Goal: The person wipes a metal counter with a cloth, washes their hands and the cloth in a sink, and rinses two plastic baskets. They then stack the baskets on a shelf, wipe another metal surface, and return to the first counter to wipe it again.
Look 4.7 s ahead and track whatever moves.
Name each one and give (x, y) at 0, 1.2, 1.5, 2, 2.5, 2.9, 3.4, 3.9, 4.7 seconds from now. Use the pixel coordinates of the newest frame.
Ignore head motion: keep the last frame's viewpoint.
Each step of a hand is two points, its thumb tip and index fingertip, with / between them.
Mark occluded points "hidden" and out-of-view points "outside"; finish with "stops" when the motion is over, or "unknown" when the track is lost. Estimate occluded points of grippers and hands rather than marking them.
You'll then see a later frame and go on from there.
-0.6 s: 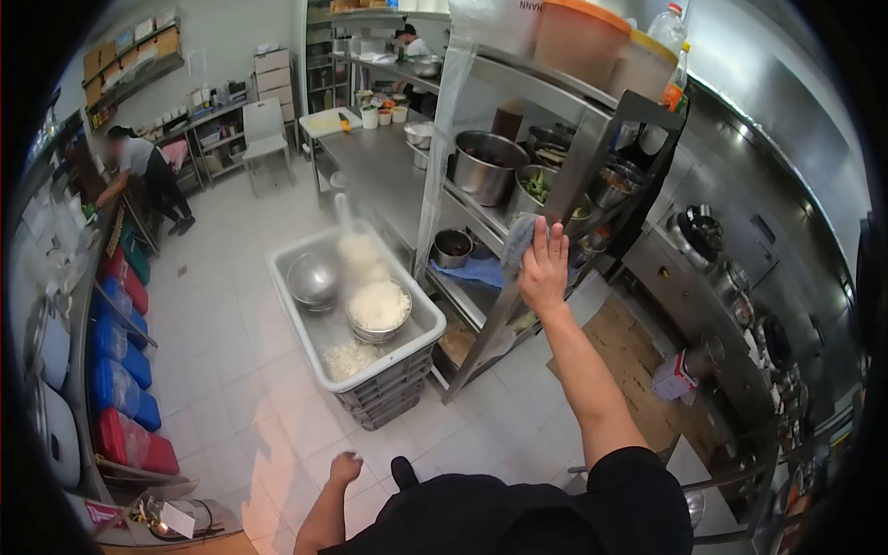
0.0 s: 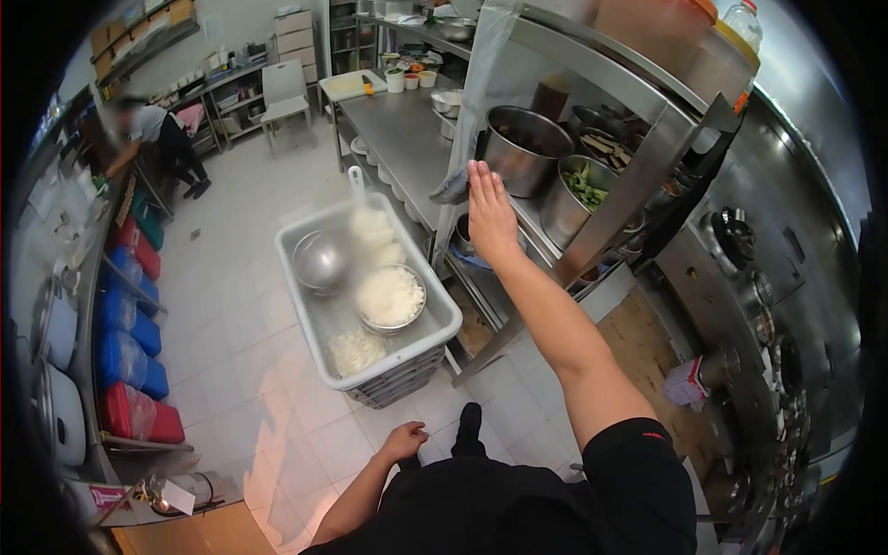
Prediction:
gray cleaning cloth: (452, 186) (444, 257) (456, 284) (534, 361) (602, 313) (605, 329) (581, 312) (571, 314) (631, 324)
left hand: (426, 437)/(421, 428) (460, 261)/(445, 260) (478, 294)/(474, 299) (549, 332)/(554, 343) (577, 304)/(568, 297) (568, 271)/(553, 272) (565, 276)/(563, 274) (560, 275)/(556, 273) (565, 267)/(560, 266)
right hand: (479, 209)/(478, 176) (585, 428)/(584, 423) (569, 395)/(568, 391) (540, 352)/(532, 334) (614, 298)/(603, 296) (622, 306)/(609, 305) (565, 296)/(559, 289) (546, 295)/(537, 294) (643, 302)/(635, 303)

